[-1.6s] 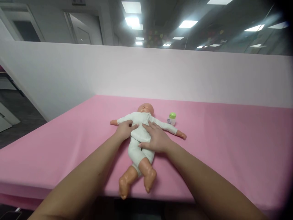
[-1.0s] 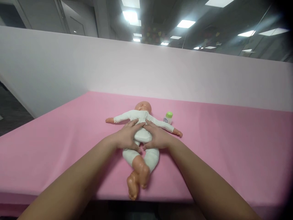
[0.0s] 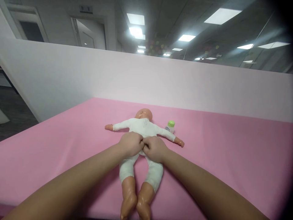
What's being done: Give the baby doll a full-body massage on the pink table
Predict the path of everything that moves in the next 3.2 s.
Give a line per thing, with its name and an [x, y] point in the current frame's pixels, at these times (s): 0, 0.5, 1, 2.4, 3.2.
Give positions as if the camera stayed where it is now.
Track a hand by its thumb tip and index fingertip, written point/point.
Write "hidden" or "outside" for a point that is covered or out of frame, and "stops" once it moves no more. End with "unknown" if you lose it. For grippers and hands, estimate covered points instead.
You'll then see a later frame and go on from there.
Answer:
baby doll in white bodysuit: [143, 138] [143, 137] [143, 141] [144, 144] [144, 144]
left hand: [142, 142]/[139, 147] [139, 138]/[141, 141] [136, 141]/[139, 143] [141, 142]/[143, 130] [142, 142]/[140, 126]
right hand: [146, 146]/[147, 150] [147, 142]/[147, 144] [148, 146]/[148, 147] [148, 144]/[144, 137] [148, 141]/[149, 128]

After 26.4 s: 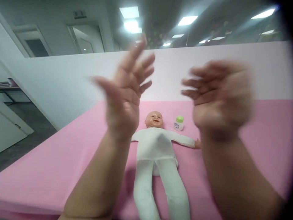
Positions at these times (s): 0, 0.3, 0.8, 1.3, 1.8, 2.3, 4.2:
left hand: [104, 76]/[142, 55] [153, 108]/[154, 108] [152, 116]/[149, 112] stops

